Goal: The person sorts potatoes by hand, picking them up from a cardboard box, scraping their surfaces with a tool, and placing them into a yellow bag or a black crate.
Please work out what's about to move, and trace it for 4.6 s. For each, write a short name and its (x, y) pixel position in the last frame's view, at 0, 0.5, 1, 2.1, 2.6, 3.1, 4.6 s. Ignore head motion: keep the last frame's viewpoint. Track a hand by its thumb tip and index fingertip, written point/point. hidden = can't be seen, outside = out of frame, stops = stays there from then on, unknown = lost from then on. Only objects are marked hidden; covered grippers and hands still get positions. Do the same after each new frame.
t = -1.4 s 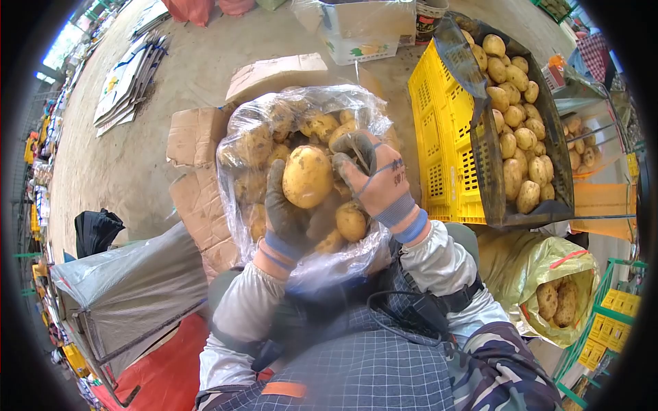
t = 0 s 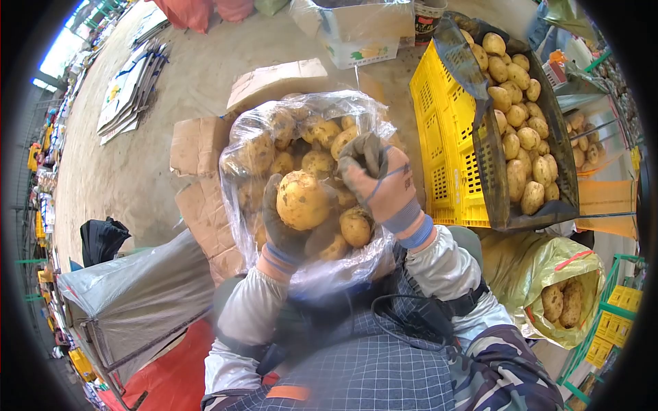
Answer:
wooden-handled knife: (374, 156) (379, 164) (363, 189) (361, 190) (380, 199) (512, 210) (598, 326)
oval yellow potato: (303, 199) (304, 188) (311, 180) (316, 176) (338, 153) (536, 181) hidden
left hand: (329, 222)/(317, 185) (281, 195)/(301, 161) (303, 189)/(299, 161) (301, 185)/(295, 175) (231, 162)/(247, 162) (316, 208)/(291, 186) (327, 182)/(323, 163)
right hand: (346, 164)/(345, 157) (347, 170)/(343, 160) (331, 186)/(322, 165) (332, 182)/(330, 147) (369, 157)/(354, 143) (545, 185)/(532, 171) (625, 294)/(619, 276)

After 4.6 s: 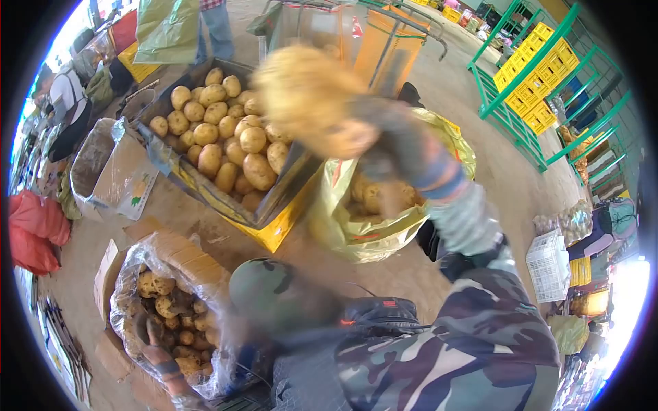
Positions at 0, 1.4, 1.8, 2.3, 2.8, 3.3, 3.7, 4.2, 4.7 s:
wooden-handled knife: (394, 175) (209, 248) (179, 294) (171, 281) (191, 318) (181, 333) (165, 320) (182, 317) (176, 314)
large muddy potato: hidden hidden hidden (184, 316) (165, 346) (171, 360) (166, 356) (173, 355) (166, 356)
left hand: (148, 322)/(142, 313) (195, 256)/(188, 244) (169, 312)/(152, 305) (187, 317)/(180, 314) (153, 355)/(162, 340) (157, 364)/(169, 353) (162, 364)/(161, 356) (175, 362)/(164, 357) (166, 365)/(157, 356)
right hand: (375, 108)/(344, 115) (167, 239)/(164, 237) (172, 301)/(168, 294) (165, 291)/(160, 284) (188, 325)/(180, 324) (184, 331)/(179, 326) (170, 321)/(165, 317) (183, 329)/(177, 326) (174, 323)/(165, 318)

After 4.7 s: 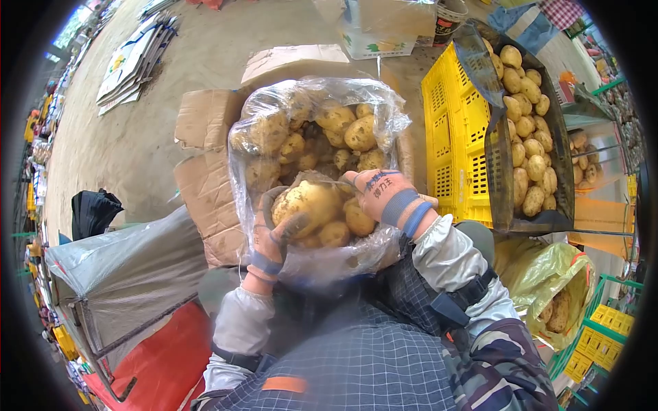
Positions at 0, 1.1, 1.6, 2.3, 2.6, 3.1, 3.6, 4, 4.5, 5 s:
wooden-handled knife: (370, 189) (362, 185) (357, 180) (363, 193) (368, 187) (365, 186) (358, 191) (358, 178) (359, 183) (370, 177)
large muddy potato: (306, 206) (297, 195) (307, 207) (301, 198) (313, 204) (304, 208) (333, 232) (309, 194) (290, 183) (294, 188)
left hand: (299, 216)/(288, 190) (281, 206)/(274, 171) (297, 221)/(294, 183) (298, 211)/(280, 176) (311, 222)/(295, 181) (288, 217)/(293, 183) (317, 242)/(325, 201) (319, 230)/(289, 177) (290, 222)/(283, 207) (263, 214)/(279, 170)
right hand: (358, 192)/(348, 174) (346, 190)/(335, 172) (349, 192)/(346, 182) (354, 191)/(345, 185) (361, 186)/(353, 178) (356, 193)/(338, 182) (346, 195)/(339, 179) (351, 190)/(343, 171) (351, 189)/(348, 174) (345, 156)/(336, 164)

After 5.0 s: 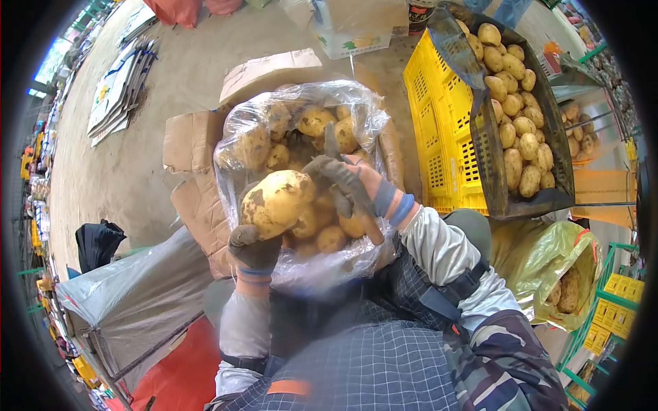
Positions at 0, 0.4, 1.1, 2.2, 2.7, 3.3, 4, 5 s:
wooden-handled knife: (347, 183) (371, 209) (552, 345) (581, 355) (433, 188) (409, 156) (396, 217) (588, 337)
large muddy potato: (277, 202) (279, 213) (596, 283) hidden hidden hidden hidden hidden
large speckled potato: (316, 121) (316, 121) (316, 121) (316, 121) (313, 123) (313, 159) (334, 172) (593, 308)
yellow woven bag: (548, 272) (548, 272) (549, 276) (553, 285) (554, 273) (554, 273) (554, 273) (557, 288)
left hand: (248, 232)/(261, 186) (242, 242)/(257, 200) (594, 292)/(602, 260) (538, 251)/(552, 236) (329, 149)/(326, 111) (311, 173)/(307, 132) (283, 202)/(284, 180) (580, 273)/(568, 277)
right hand: (318, 166)/(314, 173) (333, 204)/(319, 196) (544, 338)/(556, 323) (589, 343)/(591, 328) (412, 188)/(401, 180) (388, 160)/(386, 149) (385, 185)/(355, 164) (594, 327)/(593, 310)

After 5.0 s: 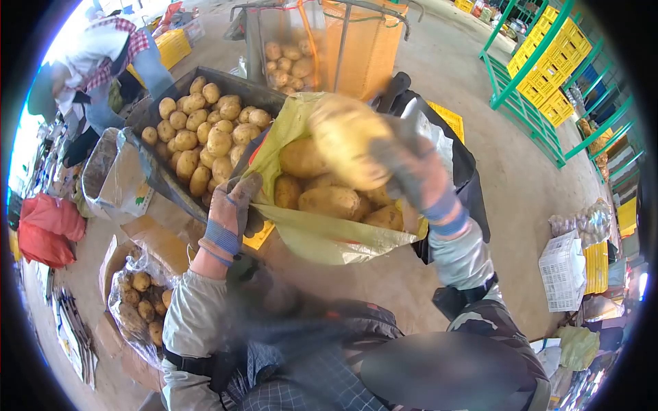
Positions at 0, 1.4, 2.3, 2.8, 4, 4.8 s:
wooden-handled knife: (409, 159) (419, 191) (123, 242) (136, 282) (141, 303) (135, 284)
large speckled potato: (352, 142) (338, 149) hidden hidden hidden hidden
large smooth potato: hidden hidden (148, 308) (161, 300) (125, 329) (99, 286)
left hand: (252, 173)/(257, 190) (118, 304)/(122, 303) (117, 331)/(121, 330) (175, 310)/(157, 292) (119, 339)/(128, 318) (119, 331)/(132, 311)
right hand: (374, 149)/(366, 139) (412, 147)/(398, 147) (105, 233)/(113, 237) (120, 273)/(130, 283) (128, 308)/(136, 306) (113, 278)/(118, 280)

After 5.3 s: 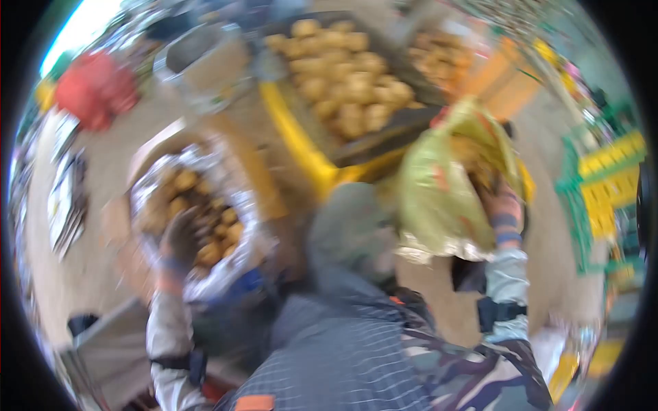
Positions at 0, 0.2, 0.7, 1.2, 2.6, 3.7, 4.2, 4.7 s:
wooden-handled knife: (461, 169) (502, 170) (195, 193) (185, 190) (177, 187) (187, 198) (198, 199) (548, 197)
large spotted oblong potato: (155, 210) (155, 210) (155, 210) (154, 212) (166, 229) (175, 224) (177, 207) (529, 137)
clear plastic liner bag: (197, 221) (197, 221) (195, 225) (189, 234) (194, 231) stops
left hand: (180, 217)/(196, 210) (171, 231)/(181, 227) (171, 245)/(166, 235) (148, 208)/(136, 206) (153, 234)/(142, 217) (137, 226)/(161, 218) (128, 232)/(144, 219) (169, 237)/(174, 232)
right hand: (489, 187)/(509, 170) (495, 172)/(497, 163) (193, 201)/(190, 195) (186, 194)/(185, 184) (162, 210)/(158, 199) (163, 209)/(169, 194) (179, 185)/(180, 191) (546, 160)/(542, 155)

